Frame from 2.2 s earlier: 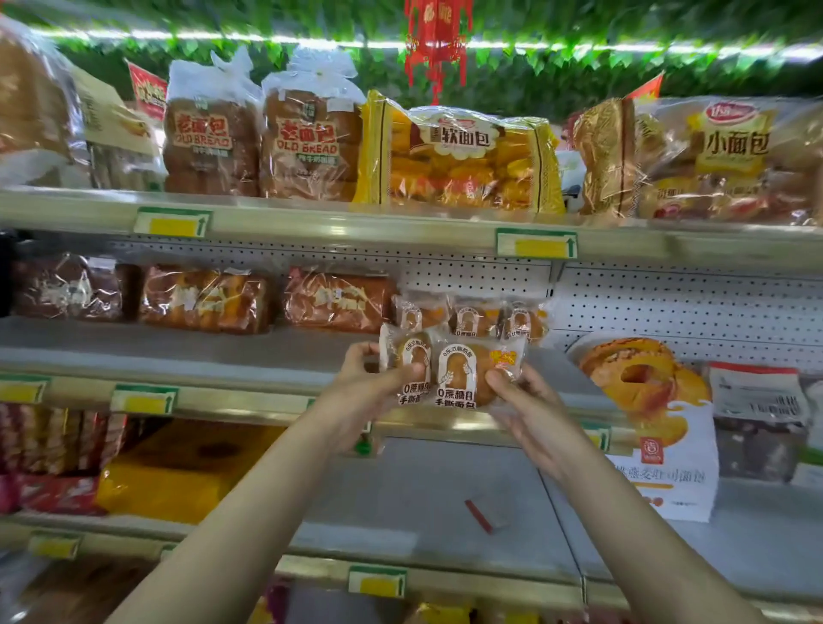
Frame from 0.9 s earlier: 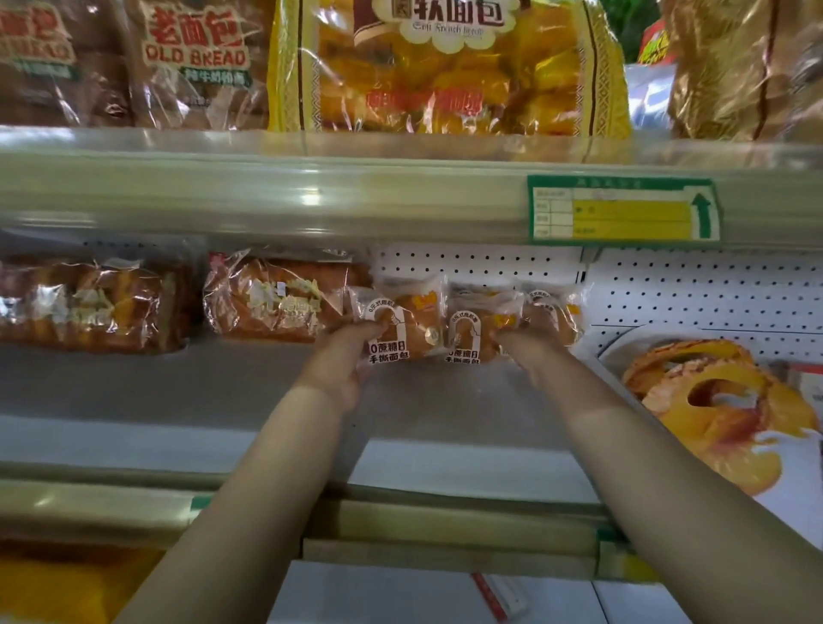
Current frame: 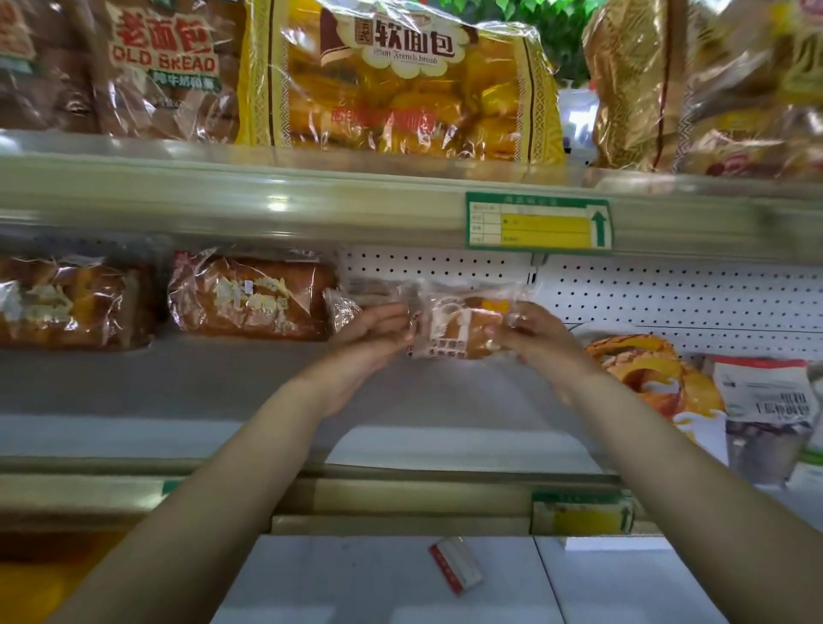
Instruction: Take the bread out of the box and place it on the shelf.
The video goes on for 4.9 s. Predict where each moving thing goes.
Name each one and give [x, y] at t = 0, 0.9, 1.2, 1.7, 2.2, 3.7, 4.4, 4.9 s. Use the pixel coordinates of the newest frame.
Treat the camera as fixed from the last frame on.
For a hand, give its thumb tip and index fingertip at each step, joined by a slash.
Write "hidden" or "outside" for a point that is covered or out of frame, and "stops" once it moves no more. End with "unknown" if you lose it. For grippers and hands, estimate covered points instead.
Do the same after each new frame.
small wrapped bread bun: [465, 323] [450, 354] [450, 354] [448, 351] [443, 325] [438, 332] [438, 332] hidden
left hand: [413, 341]/[413, 310] [393, 344]/[401, 318] [410, 351]/[410, 323] [436, 358]/[432, 327] [430, 304]/[426, 301] outside unknown
right hand: [486, 332]/[493, 315] [522, 336]/[543, 316] [535, 336]/[562, 301] [507, 342]/[513, 312] [504, 352]/[513, 309] outside unknown

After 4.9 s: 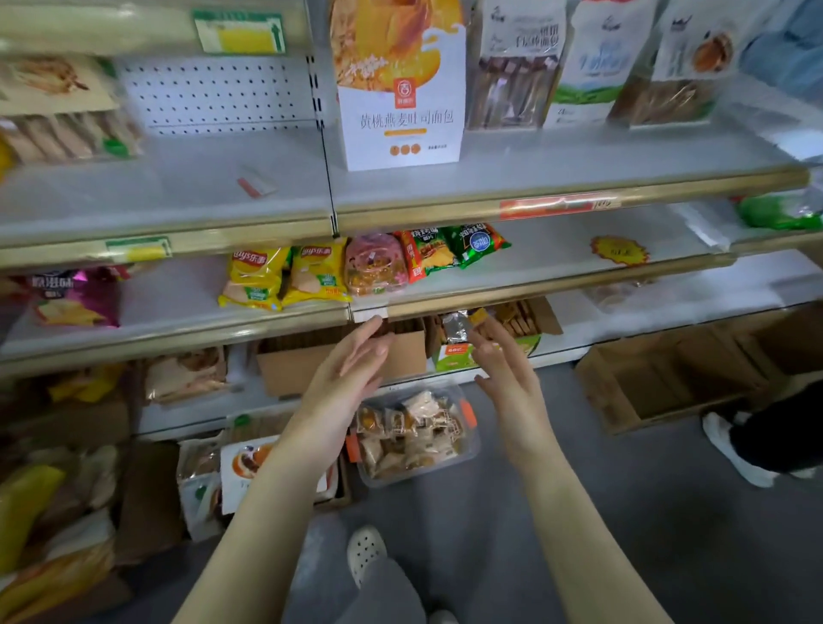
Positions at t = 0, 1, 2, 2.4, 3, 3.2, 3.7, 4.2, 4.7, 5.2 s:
small wrapped bread bun: hidden hidden [389, 441] [396, 451] [393, 431] [404, 422] [414, 418] [411, 413] [415, 410] [411, 359]
small wrapped bread bun: hidden hidden [371, 414] [371, 414] [371, 414] [371, 414] [371, 414] [369, 415] [372, 413] [390, 377]
left hand: [394, 345]/[387, 315] [392, 342]/[382, 345] [394, 453]/[387, 454] [404, 454]/[388, 451] [387, 435]/[389, 437] [390, 428]/[395, 430] [384, 426]/[380, 434] [370, 418]/[365, 427] [372, 413]/[368, 420] [377, 371]/[380, 377]
right hand: [479, 344]/[482, 313] [446, 341]/[443, 331] [423, 422]/[422, 417] [425, 427]/[422, 422] [423, 429]/[424, 427] [416, 422]/[420, 422] [417, 417]/[419, 418] [416, 414]/[420, 415] [419, 414]/[421, 413] [418, 364]/[413, 367]

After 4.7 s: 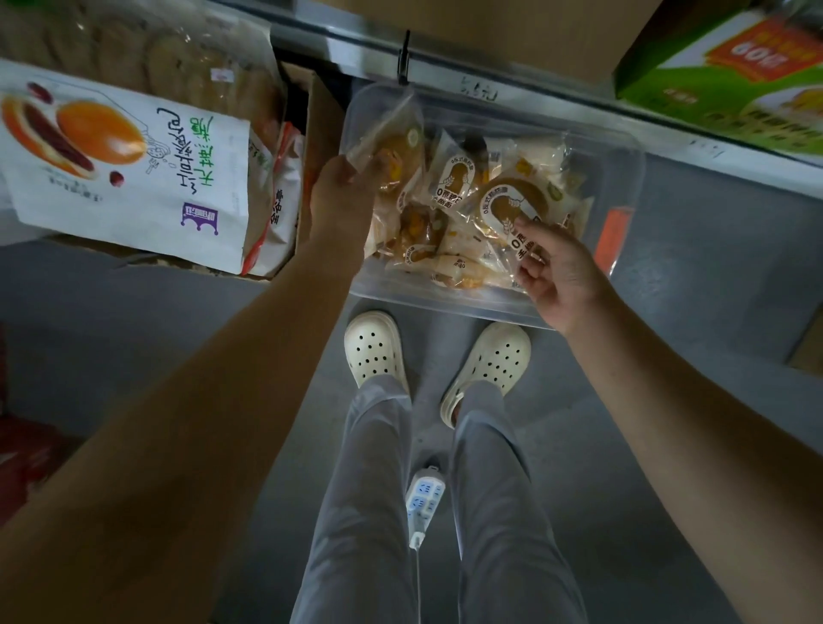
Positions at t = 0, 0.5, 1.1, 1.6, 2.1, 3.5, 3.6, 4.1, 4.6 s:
small wrapped bread bun: [393, 157] [482, 137] hidden hidden hidden hidden hidden hidden hidden
left hand: [392, 157]/[380, 163] outside/[394, 64] unknown

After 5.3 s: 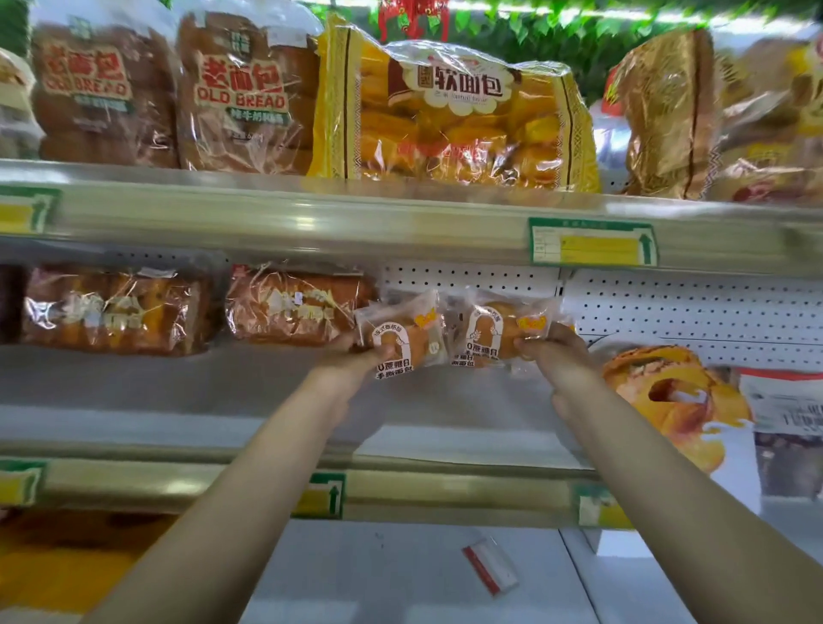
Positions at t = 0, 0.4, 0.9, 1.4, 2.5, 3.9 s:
small wrapped bread bun: [502, 332] [495, 334] [481, 339] [479, 348] stops
left hand: [395, 346]/[381, 330] [397, 347]/[394, 331] [385, 344]/[371, 330] [385, 338]/[379, 338] [373, 315]/[344, 303] unknown
right hand: [517, 346]/[516, 327] [510, 349]/[511, 327] [501, 355]/[502, 335] [497, 356]/[510, 327] [502, 343]/[519, 335] outside

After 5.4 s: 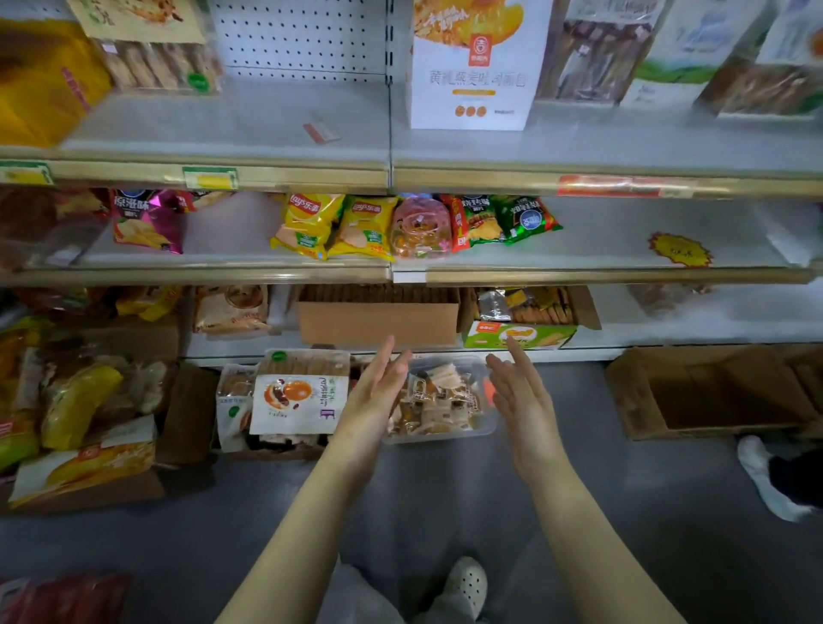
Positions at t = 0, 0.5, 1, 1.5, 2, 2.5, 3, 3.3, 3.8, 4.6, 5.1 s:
small wrapped bread bun: hidden hidden hidden hidden [437, 400] [437, 400] [437, 400] [440, 402] [441, 401] [447, 389] [453, 382]
left hand: [405, 358]/[397, 334] [475, 351]/[449, 336] [437, 314]/[429, 312] [432, 349]/[432, 346] [427, 401]/[428, 395] [433, 413]/[428, 407] [433, 421]/[428, 418] [435, 419]/[431, 416] [430, 406]/[430, 412] [416, 392]/[405, 390] [418, 394]/[412, 393]
right hand: [495, 357]/[504, 336] [538, 357]/[528, 343] [489, 328]/[485, 316] [475, 343]/[477, 342] [460, 378]/[458, 374] [453, 397]/[450, 392] [456, 401]/[453, 397] [454, 402]/[451, 398] [449, 407]/[450, 399] [458, 393]/[459, 393] [459, 390]/[462, 394]

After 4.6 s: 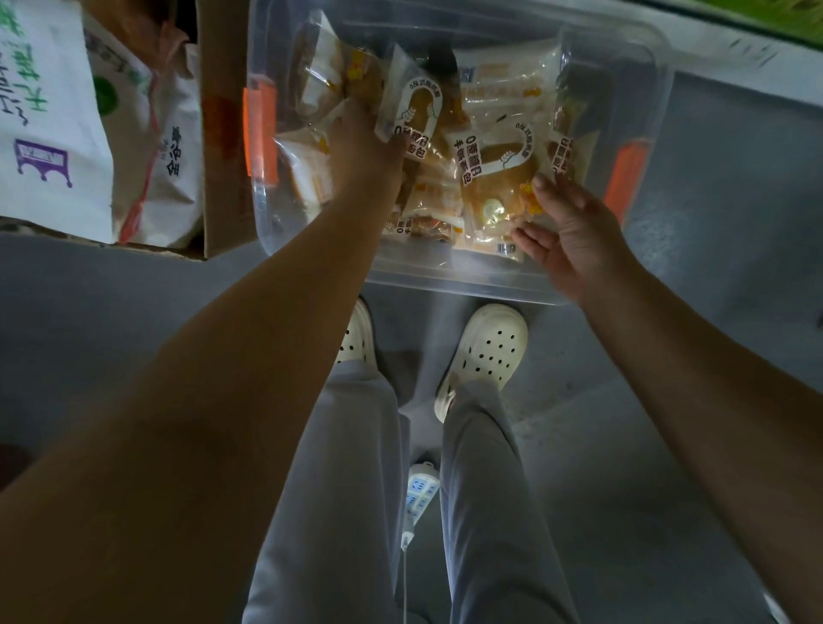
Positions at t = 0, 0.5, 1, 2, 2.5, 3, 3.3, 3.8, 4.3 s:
small wrapped bread bun: [500, 174] [535, 178] hidden hidden hidden hidden hidden hidden hidden
small wrapped bread bun: [418, 109] [401, 144] hidden hidden hidden hidden hidden hidden hidden
left hand: [403, 128]/[371, 106] [386, 165]/[359, 163] unknown
right hand: [530, 181]/[535, 175] [542, 199]/[542, 192] unknown

